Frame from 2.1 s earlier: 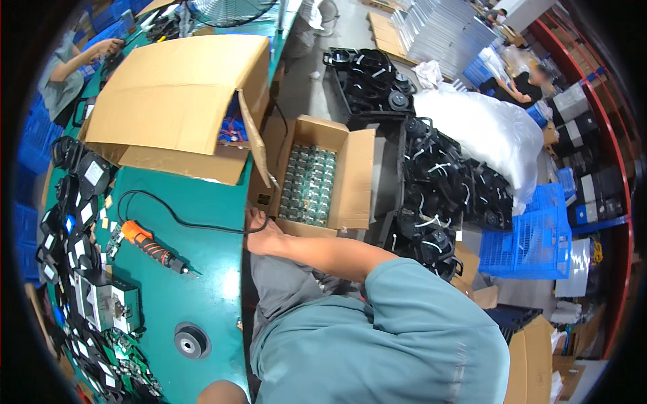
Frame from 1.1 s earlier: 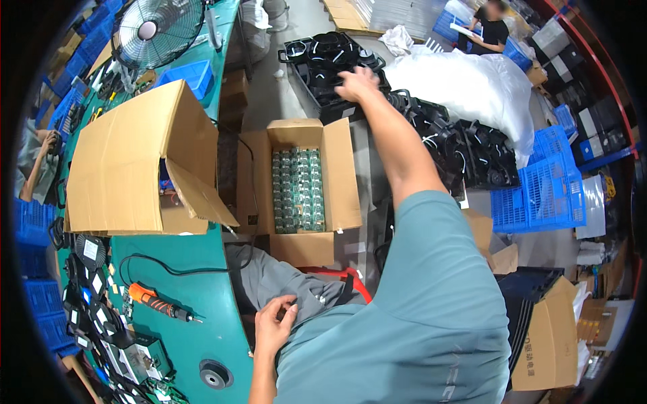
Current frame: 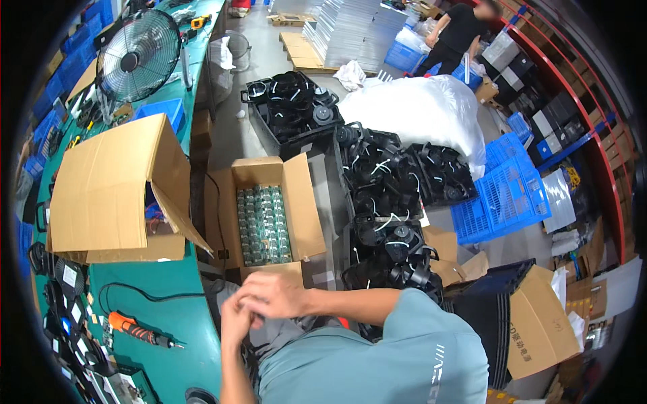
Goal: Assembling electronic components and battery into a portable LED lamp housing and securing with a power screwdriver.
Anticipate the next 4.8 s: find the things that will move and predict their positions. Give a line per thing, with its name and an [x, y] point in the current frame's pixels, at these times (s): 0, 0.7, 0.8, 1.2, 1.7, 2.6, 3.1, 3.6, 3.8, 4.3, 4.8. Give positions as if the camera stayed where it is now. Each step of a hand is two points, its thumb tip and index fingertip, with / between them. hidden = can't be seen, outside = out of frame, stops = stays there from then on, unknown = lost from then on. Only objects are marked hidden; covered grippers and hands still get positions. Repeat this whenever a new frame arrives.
left hand: [251, 294]/[253, 292] [235, 263]/[241, 257] [236, 262]/[241, 257] [237, 261]/[242, 256] [236, 261]/[241, 256] [237, 261]/[242, 256] [236, 261]/[242, 257] [257, 252]/[253, 248] [232, 275]/[229, 272] [211, 337]/[209, 334] [209, 363]/[208, 360]
right hand: [249, 303]/[246, 297] [255, 403]/[251, 402] [255, 402]/[250, 402] [250, 397]/[247, 396] [251, 391]/[251, 394] [250, 391]/[247, 393] [255, 392]/[256, 393] [269, 391]/[249, 396] [269, 402]/outside outside outside

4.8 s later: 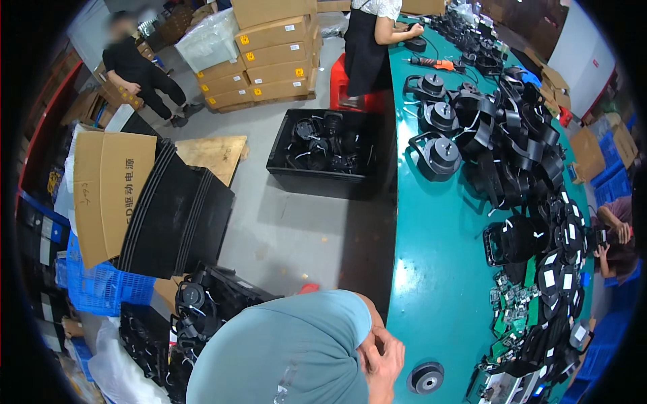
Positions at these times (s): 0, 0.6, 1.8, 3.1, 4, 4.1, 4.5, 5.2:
left hand: [402, 381]/[403, 378] [364, 389]/[368, 388] [397, 331]/[379, 330] [401, 326]/[380, 326] [401, 329]/[380, 330] [400, 328]/[380, 330] [399, 330]/[377, 334] [398, 335]/[376, 336]
right hand: [360, 347]/[360, 340] [384, 354]/[402, 342] [401, 351]/[404, 345] stops

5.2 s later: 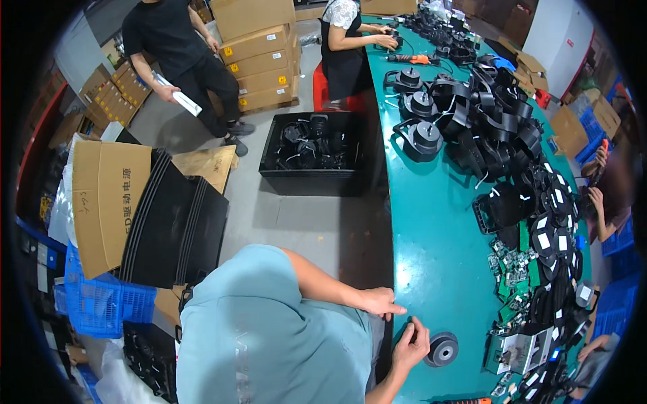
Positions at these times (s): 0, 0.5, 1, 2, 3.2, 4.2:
left hand: [406, 311]/[385, 317] [406, 311]/[384, 317] [404, 312]/[383, 318] [379, 230]/[359, 224] [335, 399]/[336, 397] [391, 377]/[389, 373]
right hand: [412, 326]/[415, 321] [413, 326]/[415, 321] [412, 327]/[414, 321] [406, 323]/[410, 316] [345, 403]/[346, 401] [432, 349]/[435, 342]

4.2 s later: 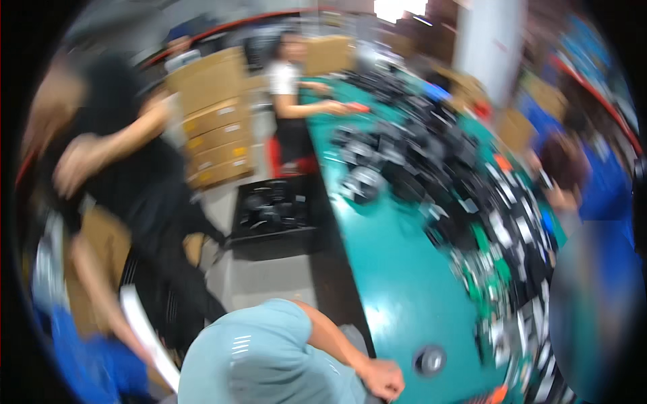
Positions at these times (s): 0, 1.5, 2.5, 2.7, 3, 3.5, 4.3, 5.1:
left hand: [392, 398]/[389, 396] outside outside outside [381, 387]/[373, 385] [351, 377]/[352, 376] [366, 397]/[378, 398] [451, 221]/[455, 206]
right hand: [425, 364]/[427, 359] [330, 397]/[328, 397] [336, 396]/[331, 396] [336, 396]/[334, 395] [334, 398]/[332, 397] [334, 399]/[332, 398] outside [412, 361]/[439, 351]

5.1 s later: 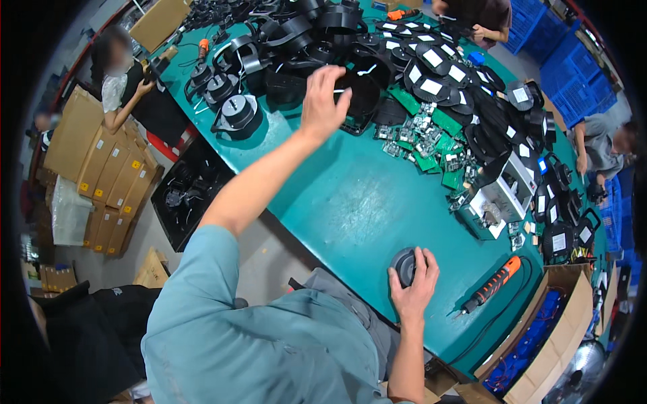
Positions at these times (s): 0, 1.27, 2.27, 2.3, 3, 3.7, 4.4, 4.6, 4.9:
black lamp housing with handle and white cable: [358, 93] [418, 251] [431, 270] [430, 271] [434, 269] [433, 272] [436, 280] stops
small green circuit board: hidden hidden hidden hidden hidden [411, 141] [441, 251] [447, 266] [447, 269]
left hand: [350, 96]/[345, 77] [458, 245]/[473, 250] [404, 251]/[419, 239] [404, 251]/[418, 240] [408, 249]/[419, 239] [424, 157]/[425, 151] [444, 240]/[442, 239] [449, 257]/[447, 253] [451, 263]/[450, 259]
right hand: [396, 273]/[419, 250] [442, 268]/[460, 240] [431, 308]/[448, 296] [437, 308]/[452, 296] [455, 280]/[467, 267] [456, 281]/[463, 271] [446, 284]/[449, 280] stops

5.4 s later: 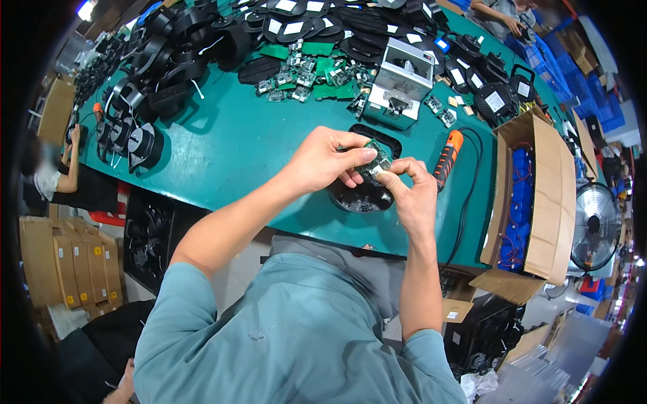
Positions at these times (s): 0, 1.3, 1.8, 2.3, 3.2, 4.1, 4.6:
small green circuit board: [374, 162] [359, 157] [359, 157] [360, 154] [367, 159] [373, 159] hidden
right hand: [380, 176]/[386, 170] [382, 168]/[379, 156] [378, 166]/[376, 157] [382, 167]/[377, 159] [367, 186]/[368, 189] [386, 182]/[397, 162] [383, 169]/[390, 154]

